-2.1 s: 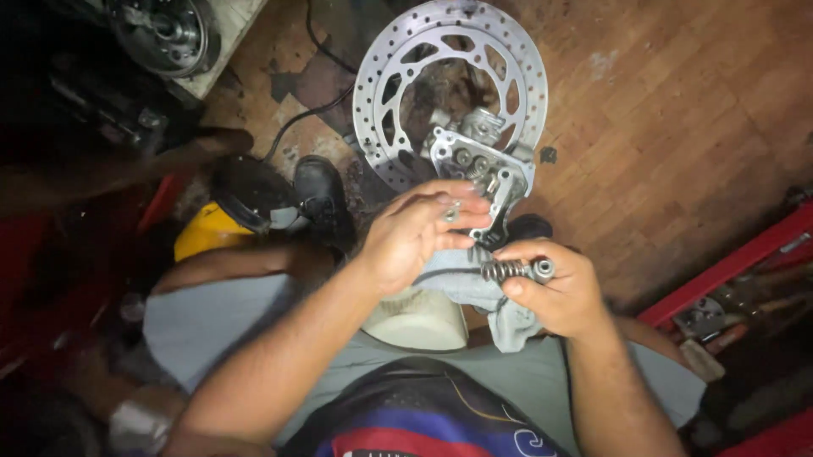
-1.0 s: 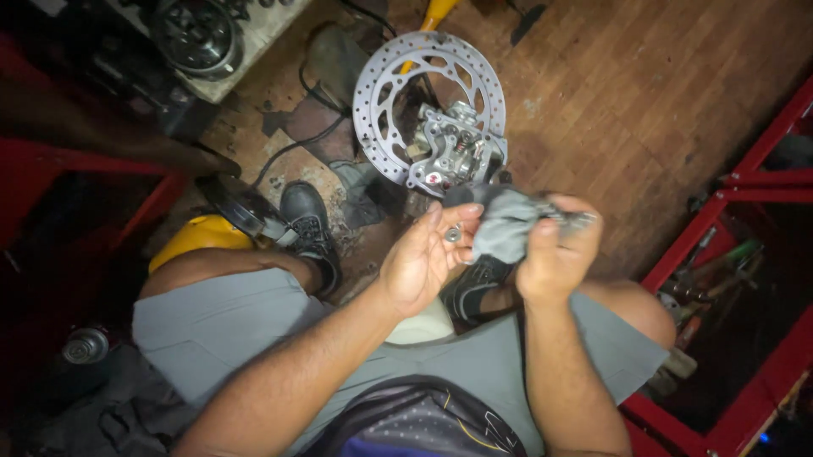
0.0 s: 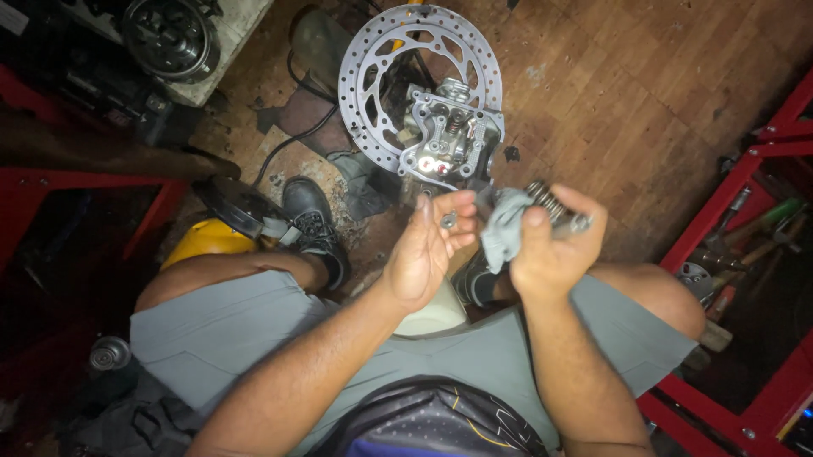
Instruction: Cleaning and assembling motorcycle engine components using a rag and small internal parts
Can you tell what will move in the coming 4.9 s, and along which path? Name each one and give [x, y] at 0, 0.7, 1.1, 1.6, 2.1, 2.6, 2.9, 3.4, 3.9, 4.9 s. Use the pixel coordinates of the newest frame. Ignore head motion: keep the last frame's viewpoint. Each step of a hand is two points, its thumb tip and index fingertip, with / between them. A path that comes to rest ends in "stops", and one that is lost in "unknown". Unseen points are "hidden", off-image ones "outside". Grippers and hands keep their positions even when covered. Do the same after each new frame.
grey rag: [504, 226] [504, 201] [476, 222] [317, 137] [318, 130] [386, 126] [479, 127] [444, 232] [446, 270] [440, 275]
metal socket tool: [573, 226] [590, 211] [552, 203] [529, 108] [508, 86] [511, 92] [530, 128] [487, 245] [537, 227] [499, 208]
coiled valve spring: [546, 201] [566, 178] [525, 188] [516, 105] hidden hidden hidden [495, 91] stops
small round spring retainer: [448, 221] hidden hidden hidden hidden hidden [422, 192] [444, 187] [458, 207] hidden
left hand: [422, 200]/[468, 194] [443, 200]/[474, 199] [471, 196]/[480, 212] [281, 135]/[288, 119] [306, 136]/[330, 117] [355, 133]/[366, 110] [409, 165]/[437, 155] [395, 170]/[448, 147] [453, 244]/[466, 170] [473, 217]/[474, 204]
right hand: [532, 212]/[561, 197] [546, 189]/[578, 177] [506, 207]/[528, 173] [502, 109]/[513, 100] [480, 100]/[495, 93] [474, 106]/[481, 72] [496, 143]/[503, 120] [455, 253]/[468, 218] [498, 223]/[497, 200] [481, 213]/[486, 205]

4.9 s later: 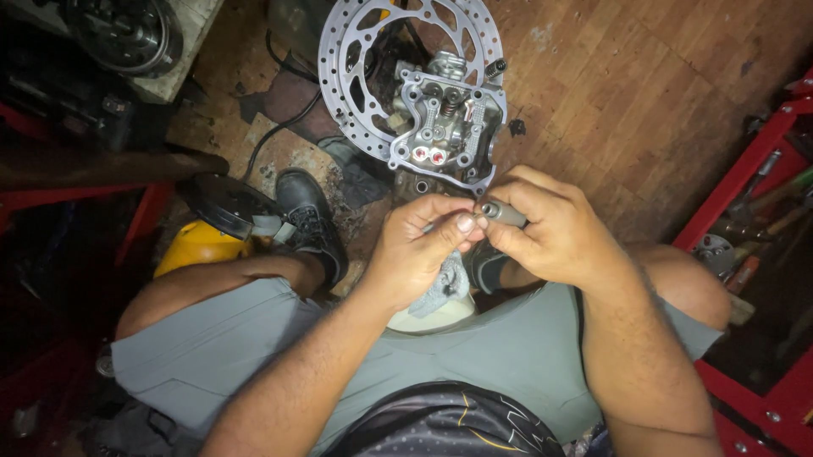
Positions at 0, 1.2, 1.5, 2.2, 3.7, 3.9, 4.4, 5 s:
grey rag: [441, 287] [441, 271] [442, 271] [438, 288] [433, 281] [434, 279] [446, 267] [432, 263]
metal socket tool: [503, 213] [504, 203] [493, 210] [487, 212] [495, 196] [504, 194] [497, 198] [514, 64]
small round spring retainer: hidden [449, 198] [448, 200] [459, 220] [466, 218] [463, 213] [457, 219] hidden
left hand: [475, 221]/[476, 204] [442, 195]/[447, 180] [443, 198]/[447, 186] [460, 224]/[456, 208] [466, 227]/[457, 212] [463, 221]/[454, 208] [451, 222]/[452, 206] [445, 230]/[447, 224]
right hand: [483, 220]/[489, 210] [468, 204]/[476, 201] [461, 204]/[466, 206] [466, 214]/[476, 209] [467, 221]/[480, 201] [470, 221]/[477, 209] [467, 216]/[474, 209] [503, 86]/[502, 58]

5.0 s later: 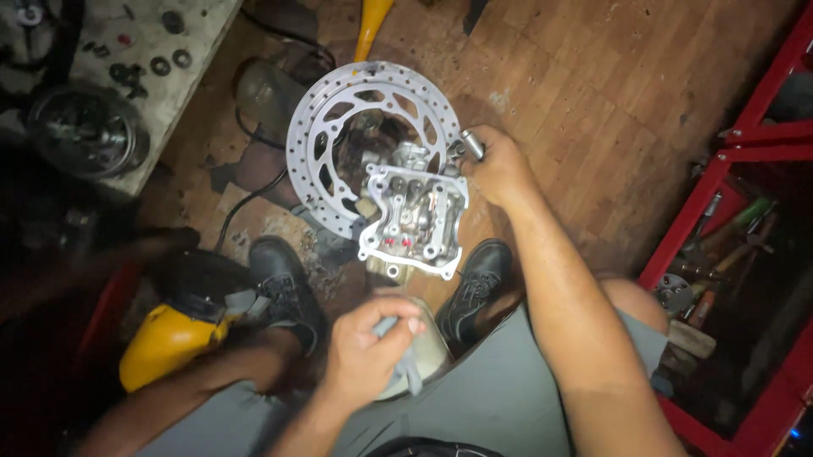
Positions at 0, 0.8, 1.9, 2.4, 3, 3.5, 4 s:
grey rag: [404, 358] [403, 346] [368, 333] [326, 273] [320, 272] [319, 280] [408, 290]
metal socket tool: [473, 145] [492, 192] [430, 240] [496, 238] [512, 247] [473, 252] [455, 226]
coiled valve spring: [455, 147] [470, 192] [405, 250] hidden hidden hidden hidden
left hand: [415, 322]/[417, 316] [413, 310]/[414, 299] [372, 290]/[371, 280] [402, 263]/[415, 249] [406, 253]/[414, 241] [411, 253]/[416, 247] [417, 257]/[384, 200]
right hand: [464, 164]/[461, 139] [470, 204]/[477, 174] [405, 257]/[418, 230] [479, 247]/[487, 218] [498, 258]/[504, 226] [463, 270]/[480, 238] [456, 250]/[450, 198]

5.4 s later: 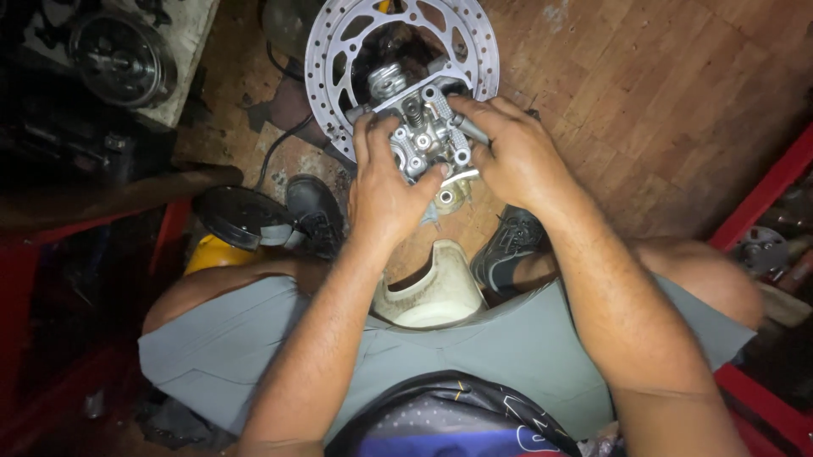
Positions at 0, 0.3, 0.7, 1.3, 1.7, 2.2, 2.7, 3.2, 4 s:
grey rag: [428, 213] [438, 214] [414, 213] [336, 130] [339, 152] [337, 156] [339, 144] [339, 114] [346, 127]
metal socket tool: [470, 129] [484, 119] [496, 143] [511, 130] [513, 151] [470, 179] [467, 185] [466, 189] [472, 193]
aluminium cylinder head: [423, 133] [429, 130] [430, 131] [443, 133] [444, 151] [443, 155] [443, 144] [445, 129] [446, 150]
left hand: [442, 172]/[396, 123] [447, 174]/[397, 130] [443, 190]/[396, 116] [471, 180]/[444, 106] [469, 212]/[441, 117] [453, 209]/[438, 123] [445, 198]/[444, 109] [413, 145]/[430, 94] [459, 211]/[425, 121]
right hand: [475, 144]/[450, 97] [488, 142]/[479, 91] [510, 169]/[498, 132] [523, 144]/[516, 114] [527, 168]/[521, 150] [488, 193]/[480, 182] [479, 195]/[489, 181] [478, 203]/[506, 178] [469, 197]/[483, 180]

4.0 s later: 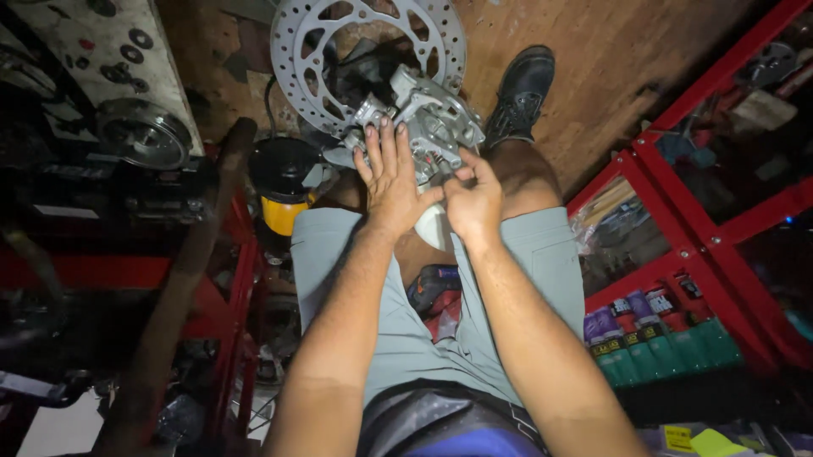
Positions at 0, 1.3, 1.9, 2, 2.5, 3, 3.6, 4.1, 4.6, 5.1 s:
grey rag: [339, 156] [340, 154] [341, 158] [340, 156] [338, 153] [337, 150] [337, 156] [340, 170] [382, 156] [406, 213]
metal socket tool: [453, 173] [450, 170] [453, 181] [450, 177] [446, 170] [445, 169] [449, 172] [471, 117] [518, 218] [471, 207]
aluminium cylinder head: [426, 124] [428, 128] [428, 127] [428, 123] [426, 123] [425, 126] [423, 122] [424, 125] [409, 121] [409, 121]
left hand: [445, 195]/[401, 126] [444, 193]/[405, 129] [442, 177]/[407, 131] [440, 174]/[406, 126] [437, 172]/[406, 124] [436, 170]/[407, 123] [435, 172]/[403, 121] [447, 181]/[399, 136] [389, 166]/[351, 143] [394, 219]/[397, 209]
right hand: [451, 181]/[461, 154] [455, 184]/[461, 161] [464, 193]/[471, 165] [462, 190]/[470, 160] [447, 180]/[463, 155] [448, 180]/[460, 155] [445, 176]/[468, 135] [472, 142]/[464, 104] [505, 227]/[515, 215] [456, 221]/[469, 195]

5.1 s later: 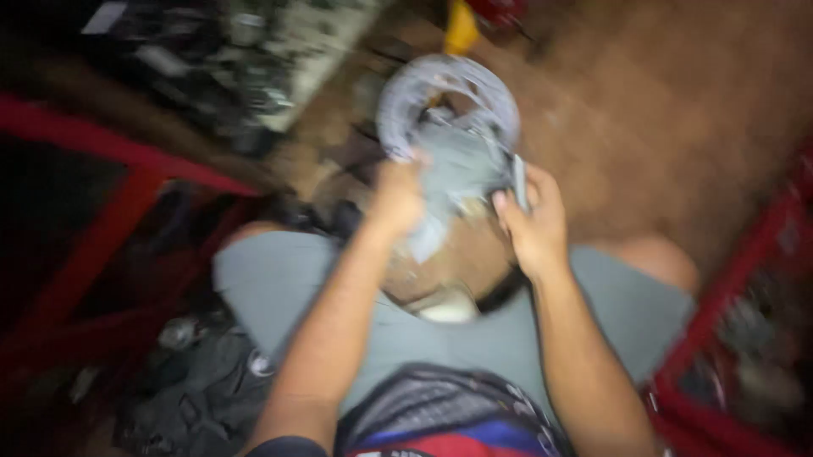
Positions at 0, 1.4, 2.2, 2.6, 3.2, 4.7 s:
grey rag: [451, 178] [450, 153] [464, 166] [497, 172] [499, 184] [495, 165]
metal socket tool: [520, 182] hidden hidden [532, 190] [538, 146] hidden
coiled valve spring: hidden hidden [49, 126] [437, 154] [470, 171] hidden
left hand: [441, 169]/[441, 178] outside [93, 133]/[25, 74] [423, 151]/[436, 138] [464, 169]/[475, 162] [453, 159]/[459, 157]
right hand: [500, 197]/[519, 173] [464, 180]/[450, 137] [496, 166]/[488, 129] [496, 198]/[514, 194] [499, 169]/[497, 167] [514, 172]/[509, 150]

